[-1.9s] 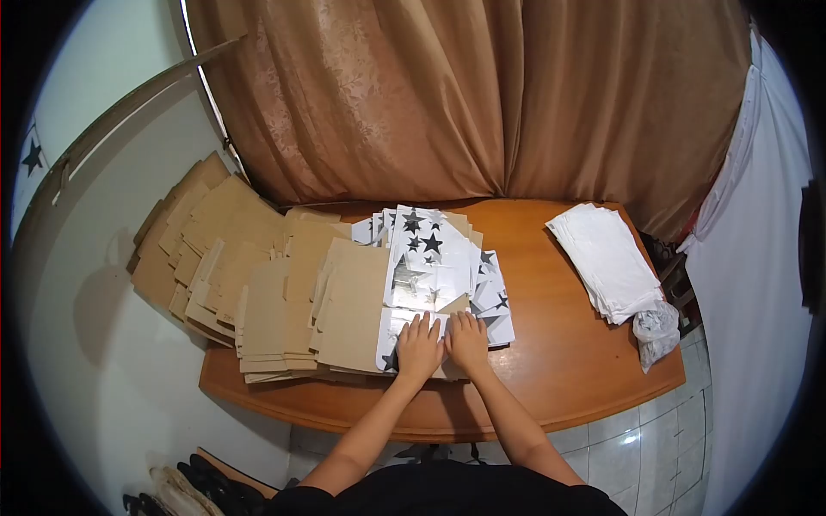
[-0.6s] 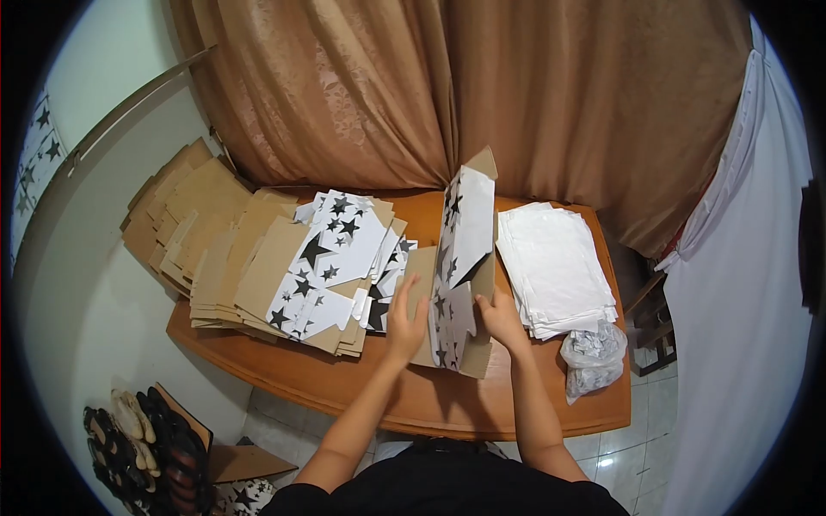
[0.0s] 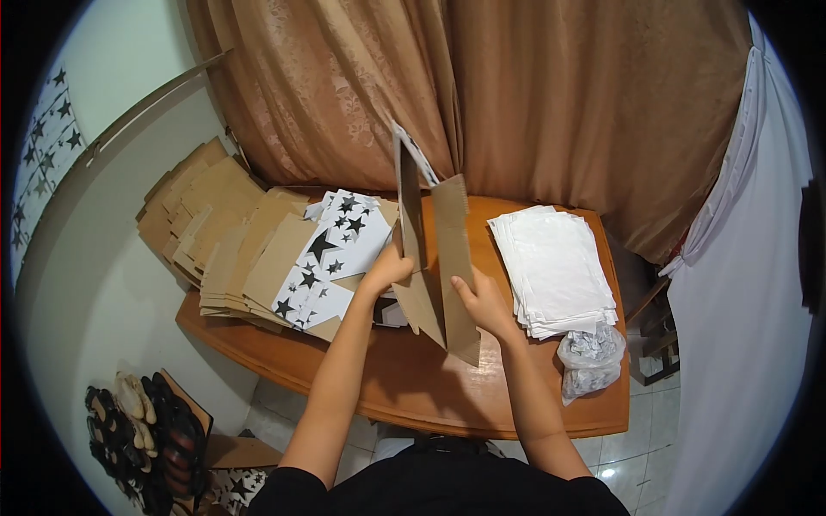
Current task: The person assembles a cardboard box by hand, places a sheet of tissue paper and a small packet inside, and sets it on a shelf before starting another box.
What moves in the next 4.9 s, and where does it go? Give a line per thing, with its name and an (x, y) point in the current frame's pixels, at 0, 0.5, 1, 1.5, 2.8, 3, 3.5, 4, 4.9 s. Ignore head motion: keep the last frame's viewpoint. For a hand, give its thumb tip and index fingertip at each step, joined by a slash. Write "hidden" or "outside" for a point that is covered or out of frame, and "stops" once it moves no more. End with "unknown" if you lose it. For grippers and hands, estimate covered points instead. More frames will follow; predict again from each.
star-patterned cardboard box: (436, 264) (468, 289) (472, 320) (472, 323) (464, 329) (462, 334) (455, 333) stops
left hand: (419, 259)/(400, 214) (425, 302)/(419, 301) (448, 359)/(444, 361) (457, 382)/(438, 325) (441, 304)/(451, 265) (440, 305)/(450, 268) (424, 383)/(434, 370) (443, 371)/(434, 349) (454, 382)/(455, 360)
right hand: (456, 277)/(453, 265) (511, 290)/(508, 287) (506, 321)/(520, 300) (495, 316)/(517, 297) (468, 345)/(493, 313) (465, 354)/(490, 322) (466, 347)/(487, 317) stops

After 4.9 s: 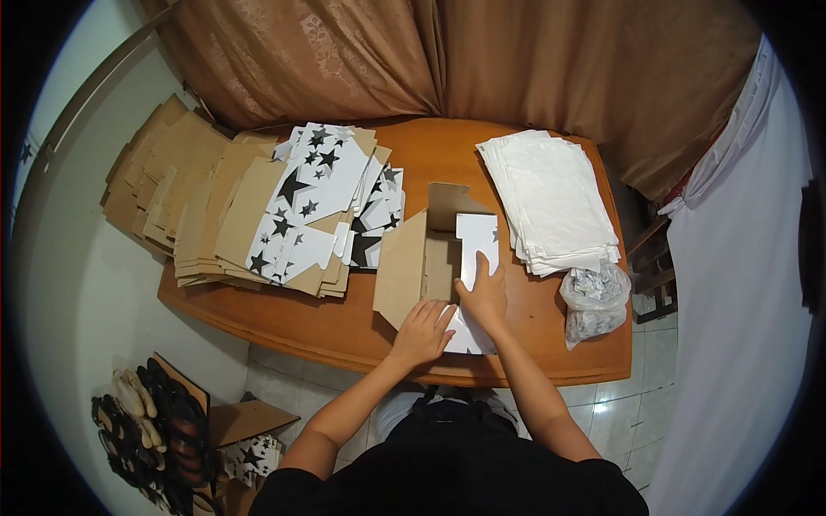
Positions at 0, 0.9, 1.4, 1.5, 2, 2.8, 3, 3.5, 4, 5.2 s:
star-patterned cardboard box: (444, 271) (453, 269) (450, 275) (449, 276) (458, 290) (464, 299) (464, 301) (466, 288) (466, 285) (471, 281)
left hand: (452, 332)/(452, 306) (459, 200)/(480, 180) (445, 247)/(449, 242) (447, 246)/(449, 244) (452, 266)/(456, 261) (401, 333)/(416, 317) (398, 339)/(409, 317) (408, 303)/(412, 292) (429, 315)/(437, 294) (387, 286)/(381, 248)
right hand: (458, 284)/(481, 253) (460, 270)/(487, 240) (460, 271)/(484, 243) (461, 272)/(485, 242) (477, 283)/(477, 245) (507, 327)/(489, 309) (519, 349)/(506, 328) (508, 323)/(521, 305) (480, 323)/(486, 303) (543, 304)/(548, 277)

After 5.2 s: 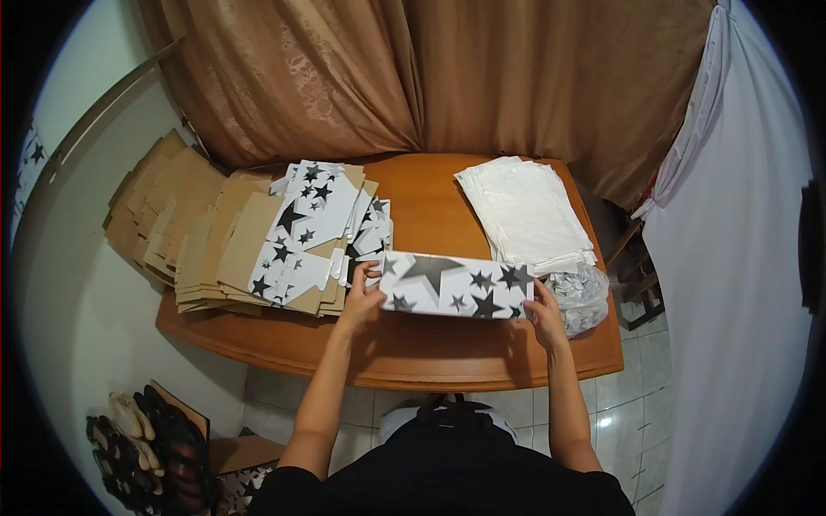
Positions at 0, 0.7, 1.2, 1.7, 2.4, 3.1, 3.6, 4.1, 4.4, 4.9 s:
star-patterned cardboard box: (457, 286) (444, 322) (450, 346) (436, 329) (442, 281) (441, 291) (438, 286) (432, 285) (435, 284) (440, 281)
left hand: (382, 295)/(375, 263) (410, 375)/(383, 347) (456, 409)/(428, 364) (382, 341)/(378, 341) (393, 260)/(373, 240) (372, 317)/(369, 306) (369, 320)/(372, 313) (369, 319)/(371, 310) (368, 319)/(368, 309) (370, 326)/(367, 317)
right hand: (525, 301)/(527, 278) (513, 327)/(519, 313) (451, 409)/(455, 402) (481, 374)/(471, 363) (429, 325)/(416, 313) (415, 341)/(396, 326) (400, 337)/(389, 325) (377, 351)/(373, 333) (380, 350)/(375, 337) (501, 354)/(496, 340)

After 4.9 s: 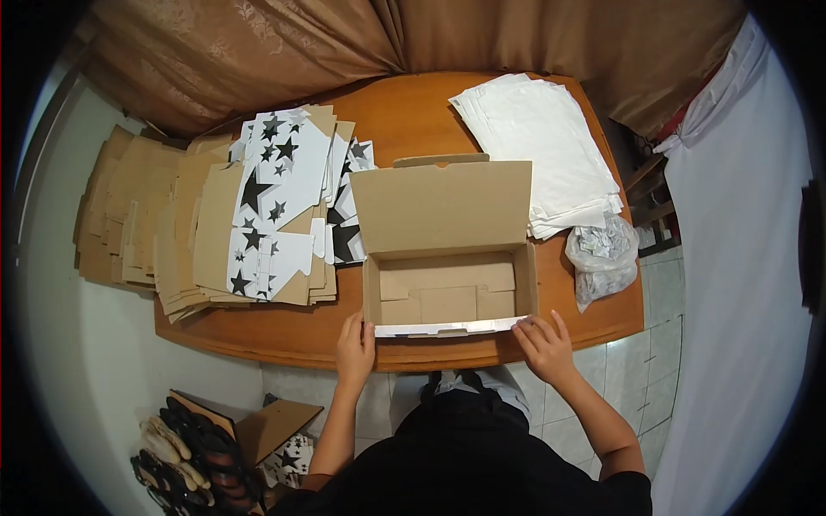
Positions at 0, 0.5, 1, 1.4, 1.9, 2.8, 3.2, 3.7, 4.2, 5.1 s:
left hand: (370, 323)/(364, 310) (375, 331)/(370, 321) (379, 326)/(370, 329) (374, 324)/(368, 332) (428, 313)/(419, 297) (537, 322)/(531, 307) (535, 321)/(527, 308) (529, 318)/(526, 308) (529, 313)/(522, 289) (545, 263)/(536, 235)
right hand: (525, 341)/(520, 326) (479, 298)/(472, 284) (371, 268)/(379, 266) (370, 267)/(372, 265) (498, 262)/(475, 251) (538, 281)/(522, 278) (530, 265)/(517, 264) (530, 260)/(529, 260) (529, 262)/(519, 258) (562, 223)/(565, 223)

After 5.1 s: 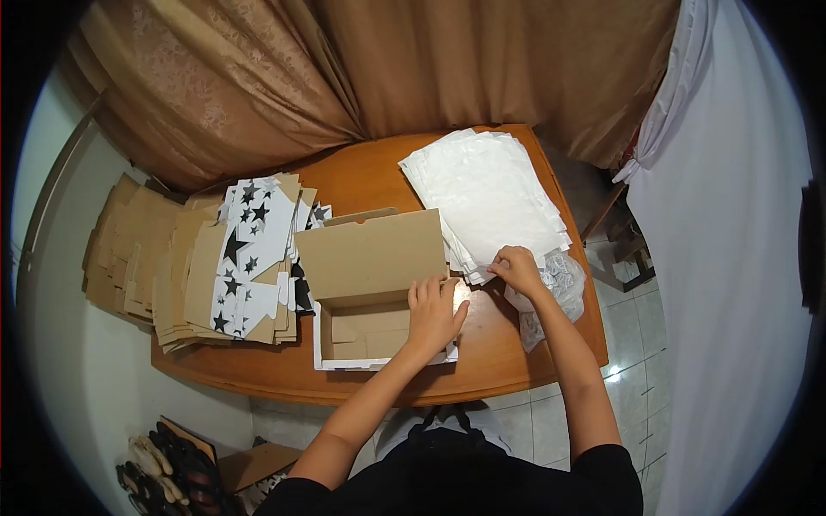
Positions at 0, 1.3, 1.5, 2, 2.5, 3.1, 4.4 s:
white tissue paper sheet: (488, 200) (364, 291) (364, 298) (377, 331) (391, 318) (392, 331) (414, 337)
left hand: (464, 304)/(453, 280) (262, 349)/(263, 345) (284, 362)/(285, 353) (311, 376)/(316, 358) (384, 344)/(378, 312) (385, 363)/(377, 318) (368, 340)/(368, 340)
right hand: (494, 266)/(497, 266) (507, 378)/(502, 382) (480, 369)/(472, 369) (470, 362)/(461, 350) (394, 338)/(378, 310) (397, 360)/(389, 318) (453, 351)/(461, 311)

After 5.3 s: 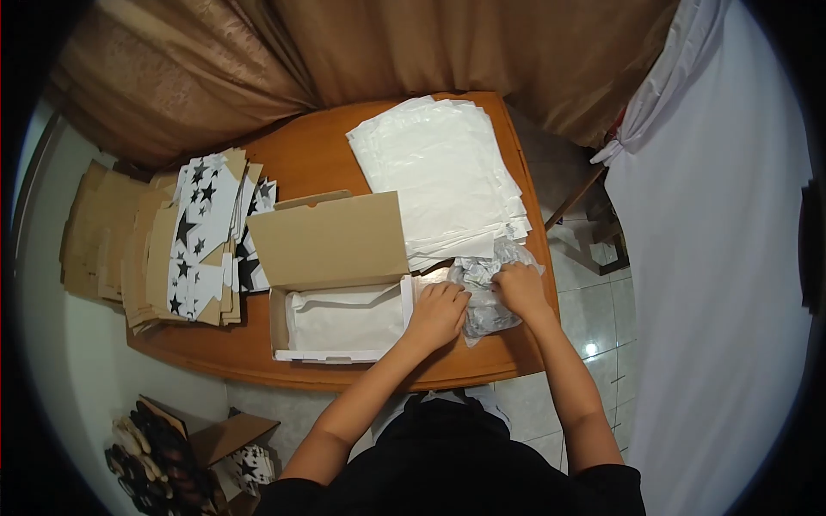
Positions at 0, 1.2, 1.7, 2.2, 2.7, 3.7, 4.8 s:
star-patterned cardboard box: (336, 281) (344, 284) (349, 285) (341, 287) (336, 321) (347, 312) (346, 314)
small packet: (498, 276) (308, 320) (308, 320) (308, 320) (308, 320) hidden hidden
left hand: (464, 310)/(467, 295) (279, 351)/(282, 353) (280, 354)/(283, 359) (281, 350)/(279, 358) (272, 355)/(269, 361) (275, 341)/(286, 328) (298, 351)/(301, 334)
right hand: (496, 285)/(498, 281) (276, 293)/(279, 290) (275, 295)/(275, 291) (324, 215)/(314, 187) (325, 333)/(313, 323) (346, 373)/(341, 367) (354, 361)/(340, 342)

